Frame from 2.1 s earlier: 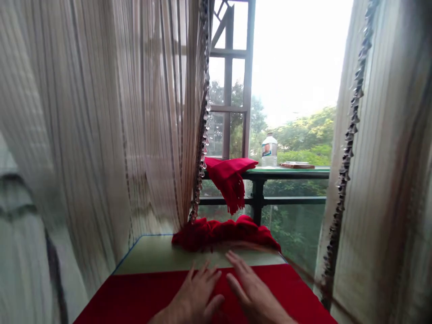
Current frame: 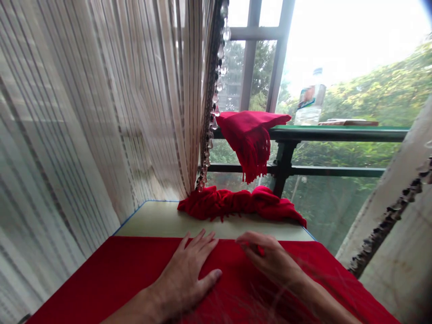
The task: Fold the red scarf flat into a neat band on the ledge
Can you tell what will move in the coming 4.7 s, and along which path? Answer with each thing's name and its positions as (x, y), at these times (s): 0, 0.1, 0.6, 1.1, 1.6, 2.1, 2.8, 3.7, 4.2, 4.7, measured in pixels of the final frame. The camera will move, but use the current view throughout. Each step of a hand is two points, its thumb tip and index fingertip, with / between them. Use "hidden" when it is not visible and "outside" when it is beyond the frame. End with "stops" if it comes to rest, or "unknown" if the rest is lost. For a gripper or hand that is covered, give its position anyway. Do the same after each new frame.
left hand: (219, 274)/(219, 241) (220, 274)/(219, 244) (222, 284)/(218, 247) (221, 282)/(218, 246) (224, 294)/(217, 243) (224, 296)/(216, 243) (224, 301)/(219, 246) (224, 305)/(221, 248) (227, 284)/(220, 247) (223, 287)/(220, 247)
right hand: (242, 246)/(236, 248) (241, 249)/(235, 251) (238, 255)/(237, 263) (238, 249)/(230, 248) (234, 267)/(232, 239) (225, 266)/(223, 239) unknown

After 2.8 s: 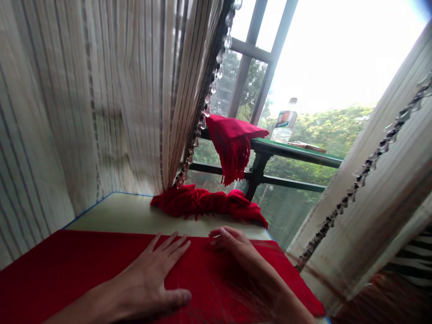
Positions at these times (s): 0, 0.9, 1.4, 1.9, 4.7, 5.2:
left hand: (190, 297)/(191, 243) (190, 300)/(192, 245) (196, 280)/(192, 245) (191, 283)/(192, 245) (189, 285)/(192, 246) (192, 292)/(188, 240)

